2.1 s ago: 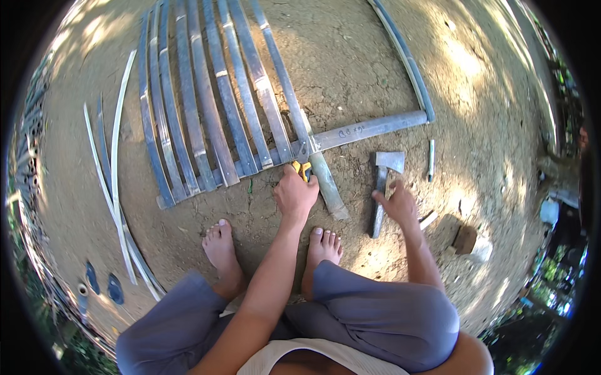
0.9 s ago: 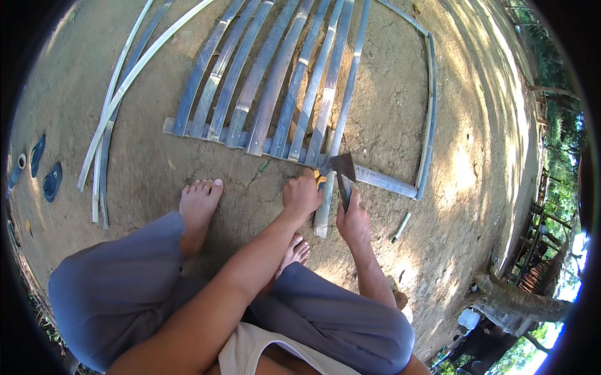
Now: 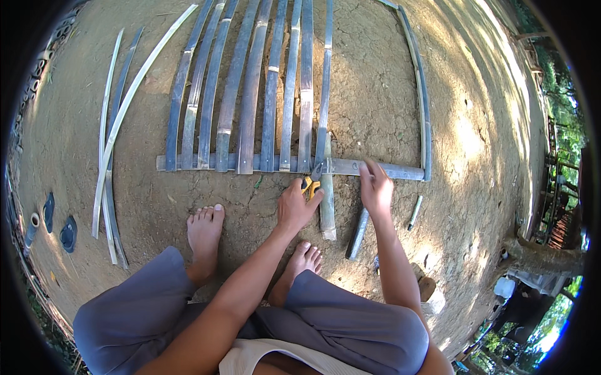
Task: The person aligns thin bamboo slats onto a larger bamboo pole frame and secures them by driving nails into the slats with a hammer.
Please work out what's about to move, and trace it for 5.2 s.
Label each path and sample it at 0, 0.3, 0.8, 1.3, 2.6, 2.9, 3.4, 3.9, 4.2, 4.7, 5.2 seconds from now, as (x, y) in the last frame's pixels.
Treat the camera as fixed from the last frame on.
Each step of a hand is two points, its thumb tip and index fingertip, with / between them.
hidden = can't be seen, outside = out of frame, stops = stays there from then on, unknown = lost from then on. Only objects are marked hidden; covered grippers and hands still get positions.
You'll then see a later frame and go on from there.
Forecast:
yellow-handled pliers: (311, 184) (317, 184) (300, 207) hidden (290, 211) stops
thin dark bamboo slat: (328, 49) (334, 48) (331, 45) (333, 48) (344, 48) stops
left hand: (323, 191)/(304, 189) (317, 183)/(308, 190) (298, 211)/(289, 207) (326, 194)/(326, 186) (312, 107)/(297, 98) (313, 107)/(299, 97) (316, 107)/(301, 98) (316, 96)/(300, 93) (315, 95)/(299, 94) (313, 94)/(296, 94) (307, 84)/(294, 74)
right hand: (363, 166)/(366, 159) (324, 134)/(329, 122) (322, 137)/(328, 123) (324, 136)/(330, 123) (329, 143)/(335, 124) stops

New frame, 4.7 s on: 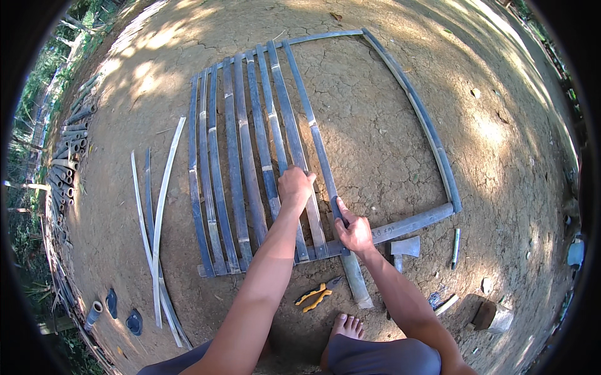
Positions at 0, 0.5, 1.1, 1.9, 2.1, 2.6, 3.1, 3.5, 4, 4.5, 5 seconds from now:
left hand: (311, 174)/(297, 180) (299, 171)/(285, 164) (245, 187)/(234, 175) (245, 185)/(234, 174) (245, 185)/(235, 175) (285, 218)/(275, 202) (324, 242)/(320, 223) (342, 260)/(337, 231) (341, 255)/(338, 230) stops

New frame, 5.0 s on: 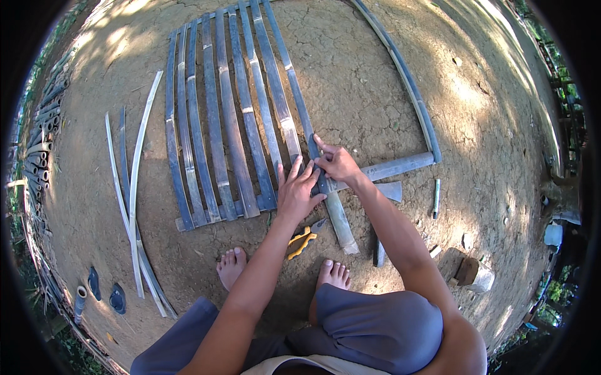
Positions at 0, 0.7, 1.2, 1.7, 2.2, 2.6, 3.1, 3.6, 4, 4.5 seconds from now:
metal hatchet: (384, 208) (384, 208) (384, 208) (384, 208) (378, 212) (353, 209) (357, 201) (371, 206) (342, 182) (344, 181)
left hand: (322, 198)/(318, 171) (321, 133)/(318, 128) (337, 143)/(322, 144) (336, 142)/(322, 144) (340, 141)/(325, 143) stops
right hand: (316, 162)/(314, 137) (318, 167)/(323, 159) (318, 169)/(329, 166) (373, 238)/(390, 227) (364, 237)/(377, 218) (349, 226)/(358, 206) (356, 222)/(363, 206) (362, 225)/(371, 205) (346, 213)/(353, 187) (353, 206)/(355, 182)

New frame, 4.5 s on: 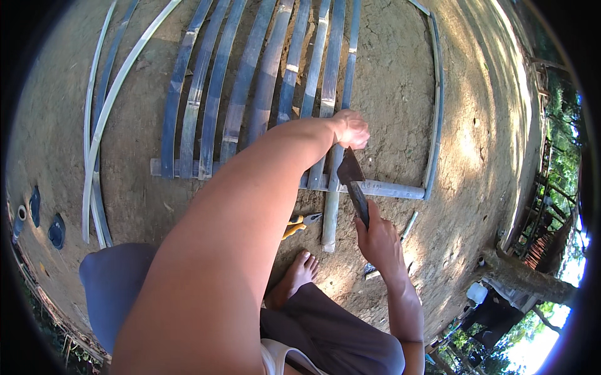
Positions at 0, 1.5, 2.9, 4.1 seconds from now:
metal hatchet: (355, 187) (383, 219) (369, 238) (369, 238)
left hand: (360, 141)/(347, 136) (355, 142)/(348, 140) (353, 147)/(347, 136) (366, 248)/(370, 236)
right hand: (359, 218)/(370, 196) (360, 233)/(383, 213) (351, 261)/(355, 258) (375, 239)/(373, 239)

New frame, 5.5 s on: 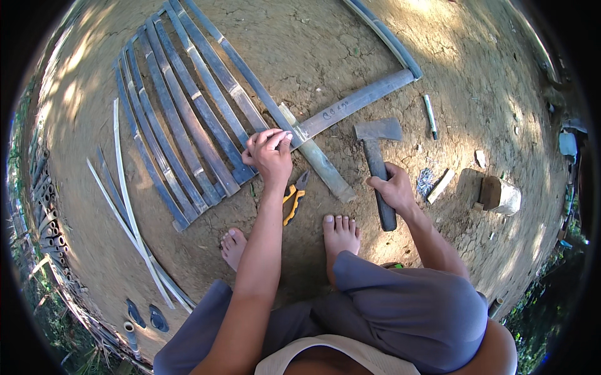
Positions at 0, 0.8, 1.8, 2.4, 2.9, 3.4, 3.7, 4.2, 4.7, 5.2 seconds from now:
metal hatchet: (375, 157) (320, 142) (329, 141) (323, 131) (328, 141) (344, 129) (336, 133) (356, 146) (332, 137) (349, 136)
left hand: (290, 136)/(285, 134) (292, 137)/(290, 138) (294, 137)/(293, 137) (294, 137)/(293, 136) (294, 81)/(285, 89) (299, 82)/(286, 96) stops
right hand: (370, 180)/(376, 179) (334, 165)/(337, 144) (329, 162)/(333, 135) (331, 158)/(335, 134) (334, 165)/(336, 140) (332, 158)/(335, 130) (334, 160)/(338, 131) (337, 162)/(337, 139) (335, 159)/(337, 142) (334, 155)/(338, 132)

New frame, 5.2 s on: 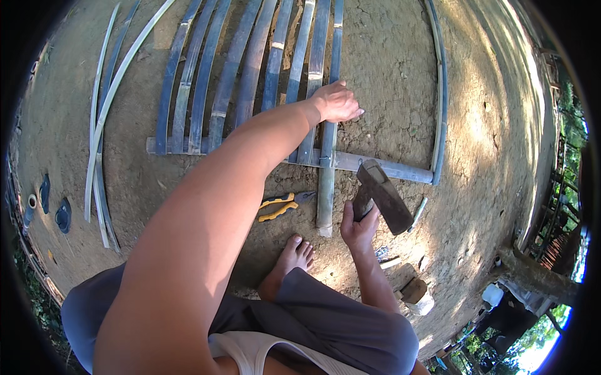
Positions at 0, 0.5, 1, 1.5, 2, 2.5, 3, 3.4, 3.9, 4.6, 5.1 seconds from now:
metal hatchet: (374, 197) (349, 186) (345, 186) (345, 186) (361, 190) (349, 181) (386, 182) (385, 199) (374, 220) (377, 224) (377, 224)
thin dark bamboo slat: (338, 27) (345, 29) (343, 32) (342, 29) (346, 30) (344, 29) (335, 26) (340, 28) (354, 25) stops
short pale bamboo piece: (326, 191) (326, 191) (326, 191) (326, 191) (326, 191) (326, 191) (326, 191) (326, 191) (326, 191) (329, 176) (333, 187)
left hand: (361, 115)/(341, 113) (363, 116)/(342, 115) (362, 114)/(341, 113) (362, 113)/(343, 112) (362, 115)/(342, 114) (364, 115)/(344, 112) (358, 113)/(340, 111) (360, 112)/(340, 111) (356, 116)/(349, 108) (308, 165)/(310, 142) (306, 169)/(314, 142)
right hand: (349, 199)/(370, 188) (339, 208)/(354, 190) (338, 210)/(352, 192) (339, 206)/(352, 190) (346, 209)/(362, 195) (342, 197)/(356, 182) (357, 194)/(375, 181) (348, 194)/(365, 181) (362, 228)/(366, 230) (314, 210)/(337, 187) (318, 215)/(340, 186)

